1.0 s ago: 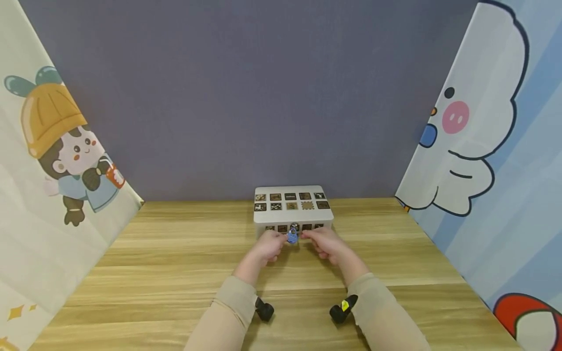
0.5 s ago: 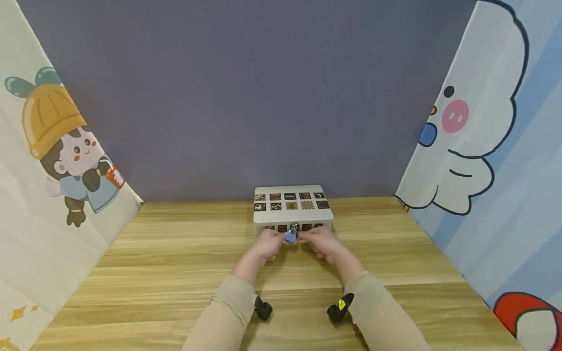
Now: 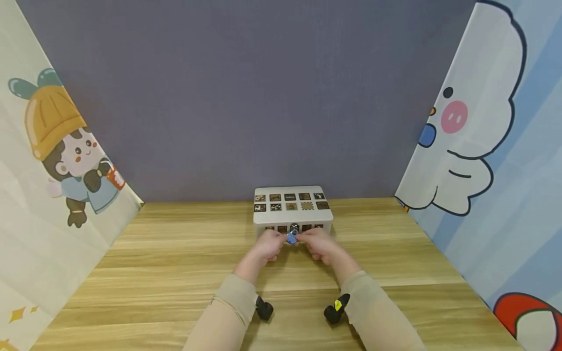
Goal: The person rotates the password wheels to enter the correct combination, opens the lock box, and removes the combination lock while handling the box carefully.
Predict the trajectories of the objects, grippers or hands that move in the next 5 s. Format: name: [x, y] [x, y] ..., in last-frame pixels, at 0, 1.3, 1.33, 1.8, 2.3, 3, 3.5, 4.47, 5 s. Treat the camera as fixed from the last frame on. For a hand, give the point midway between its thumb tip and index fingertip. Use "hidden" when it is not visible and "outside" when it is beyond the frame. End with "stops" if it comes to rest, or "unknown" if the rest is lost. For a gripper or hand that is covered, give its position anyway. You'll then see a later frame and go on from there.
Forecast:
small blue combination padlock: [292, 238] [291, 236] [291, 236] [291, 236] [290, 236] [290, 236] [290, 235] [295, 233] [299, 228]
left hand: [290, 242] [292, 246] [292, 245] [291, 248] [291, 247] [292, 248] [291, 247] [296, 242] [298, 226]
right hand: [297, 241] [297, 240] [297, 240] [297, 240] [297, 240] [297, 240] [297, 240] [303, 237] [306, 232]

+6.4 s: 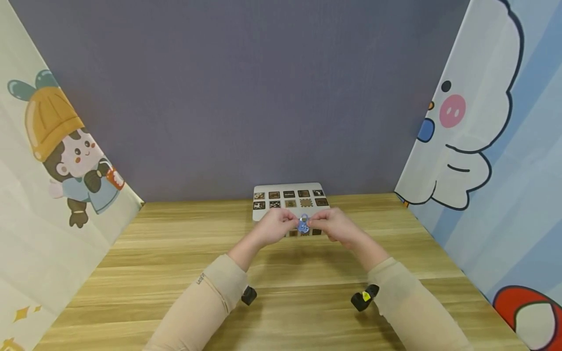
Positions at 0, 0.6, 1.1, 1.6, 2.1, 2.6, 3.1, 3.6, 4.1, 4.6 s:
small blue combination padlock: [303, 226] [304, 232] [305, 237] [308, 244] [309, 251] [310, 258] [311, 264] [312, 270] [313, 274] hidden
left hand: [301, 226] [302, 233] [303, 238] [303, 246] [302, 252] [303, 257] [304, 263] [305, 269] [305, 272] unknown
right hand: [309, 226] [310, 233] [312, 237] [315, 243] [315, 249] [317, 257] [317, 262] [319, 269] [320, 272] unknown

